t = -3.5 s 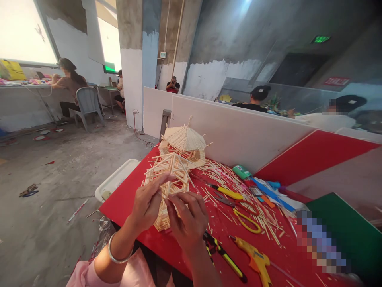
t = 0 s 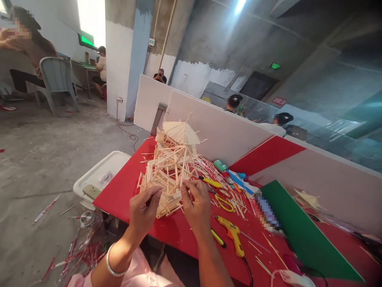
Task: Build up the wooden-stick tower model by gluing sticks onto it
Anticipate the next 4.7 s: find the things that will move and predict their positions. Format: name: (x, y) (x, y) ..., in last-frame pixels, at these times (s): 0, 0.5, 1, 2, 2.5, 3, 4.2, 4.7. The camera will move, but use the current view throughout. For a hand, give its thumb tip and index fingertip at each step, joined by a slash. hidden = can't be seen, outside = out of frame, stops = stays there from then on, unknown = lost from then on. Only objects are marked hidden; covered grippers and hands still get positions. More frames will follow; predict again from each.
yellow hot glue gun: (232, 230) (232, 230) (229, 227) (242, 209) (255, 227) (217, 188) (214, 178) (213, 183)
left hand: (159, 192)/(162, 190) (185, 218)/(186, 224) (208, 234)/(208, 236) (219, 225)/(221, 209) (231, 228)/(228, 216) (68, 273)/(77, 263) (162, 221)/(165, 222) (161, 218)/(163, 219)
right hand: (184, 186)/(182, 181) (196, 220)/(196, 210) (232, 236)/(232, 237) (236, 222)/(236, 221) (250, 242)/(249, 244) (220, 196)/(213, 198) (217, 187)/(210, 191) (217, 191)/(211, 198)

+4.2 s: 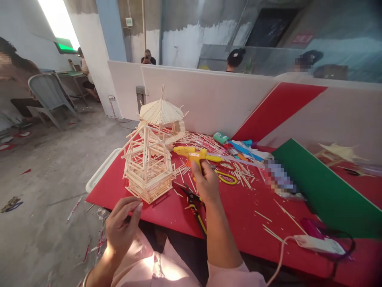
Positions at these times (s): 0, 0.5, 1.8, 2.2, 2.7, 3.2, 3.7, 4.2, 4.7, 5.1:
yellow hot glue gun: (192, 154) (194, 159) (191, 159) (194, 158) (181, 145) (189, 144) (185, 143) (174, 141) (186, 153) (187, 168)
left hand: (139, 207)/(141, 207) (138, 204)/(141, 205) (134, 200)/(137, 197) (135, 198)/(137, 194) (136, 198)/(138, 194) (132, 198)/(134, 195) (131, 197)/(133, 194) (129, 199)/(132, 195) (128, 199)/(132, 196) (128, 196)/(131, 193)
right hand: (194, 162)/(192, 168) (195, 167)/(193, 175) (190, 163)/(187, 168) (193, 163)/(188, 167) (179, 154)/(176, 153) (188, 152)/(186, 152) (186, 151)/(184, 155) (178, 146)/(177, 151) (191, 156)/(191, 161) (190, 179)/(187, 177)

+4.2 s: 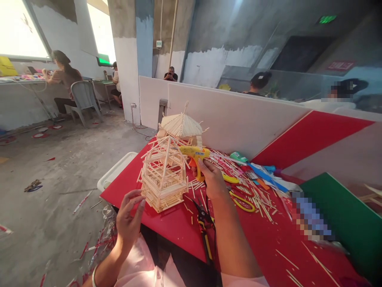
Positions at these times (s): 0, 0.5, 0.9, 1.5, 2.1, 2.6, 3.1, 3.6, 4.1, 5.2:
yellow hot glue gun: (196, 154) (206, 167) (207, 182) (200, 192) (192, 189) (196, 181) (160, 156) (154, 151) (211, 129) (195, 149)
left hand: (142, 202)/(145, 199) (141, 202)/(144, 200) (142, 199)/(145, 197) (146, 195)/(148, 193) (145, 191)/(146, 189) (151, 185)/(143, 166) (148, 183)/(143, 169) (137, 179)/(135, 172) (140, 187)/(141, 182) (147, 188)/(148, 183)
right hand: (198, 160)/(195, 164) (210, 172)/(207, 176) (207, 195)/(203, 192) (203, 201)/(195, 197) (195, 201)/(190, 196) (201, 197)/(196, 190) (164, 164)/(171, 158) (161, 156)/(163, 150) (214, 134)/(217, 135) (198, 153)/(196, 160)

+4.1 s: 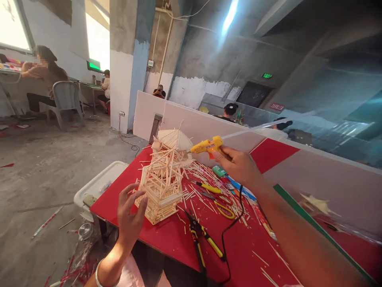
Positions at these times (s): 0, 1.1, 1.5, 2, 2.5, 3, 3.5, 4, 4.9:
yellow hot glue gun: (209, 147) (193, 162) (202, 159) (190, 145) (192, 148) (190, 149) (190, 147) (187, 145) (196, 140)
right hand: (212, 151)/(213, 152) (198, 166)/(193, 172) (207, 164)/(202, 168) (193, 146)/(191, 154) (195, 148)/(196, 156) (192, 149)/(196, 156) (192, 146)/(197, 155) (189, 143)/(193, 151) (199, 138)/(201, 147)

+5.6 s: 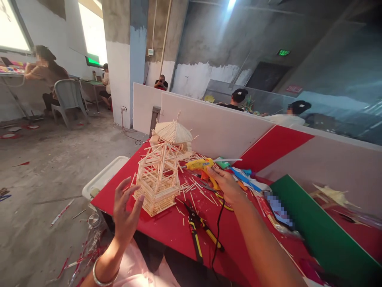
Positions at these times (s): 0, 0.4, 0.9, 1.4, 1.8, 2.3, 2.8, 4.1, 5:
yellow hot glue gun: (202, 166) (197, 166) (197, 172) (198, 179) (188, 194) (205, 209) (195, 203) (187, 181) (192, 178)
left hand: (140, 195)/(140, 188) (142, 194)/(141, 187) (142, 194)/(141, 188) (144, 196)/(143, 189) (148, 198)/(147, 190) (146, 200)/(145, 192) (149, 200)/(147, 194) (144, 200)/(145, 196) (141, 198)/(142, 196)
right hand: (206, 168)/(205, 175) (202, 168)/(201, 175) (200, 174)/(199, 180) (204, 183)/(201, 189) (189, 206)/(188, 203) (201, 217)/(202, 214) (195, 213)/(194, 208) (189, 183)/(185, 185) (192, 176)/(197, 186)

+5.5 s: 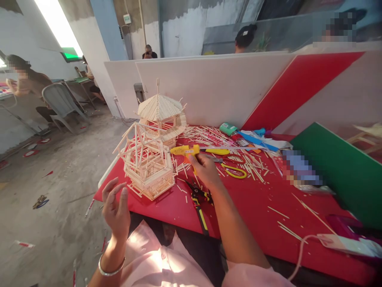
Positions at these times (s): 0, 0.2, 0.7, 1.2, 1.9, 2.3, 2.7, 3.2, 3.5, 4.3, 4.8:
yellow hot glue gun: (187, 151) (191, 156) (185, 156) (186, 143) (195, 142) (197, 160) (193, 155) (177, 152) (177, 151) (188, 156) (191, 161)
left hand: (125, 190)/(125, 185) (126, 186)/(124, 180) (125, 187)/(119, 180) (141, 191)/(128, 171) (147, 185)/(140, 169) (149, 187)/(139, 173) (160, 183)/(148, 175) (153, 188)/(144, 178) (151, 186)/(143, 176) (148, 184)/(145, 175) (148, 184)/(144, 178)
right hand: (189, 155)/(192, 164) (194, 159)/(193, 167) (186, 160)/(188, 164) (185, 149)/(189, 154) (193, 147)/(197, 149) (196, 170)/(200, 171) (192, 167)/(195, 167) (178, 158)/(181, 162) (178, 157)/(182, 161) (183, 168)/(187, 163) (187, 175)/(190, 168)

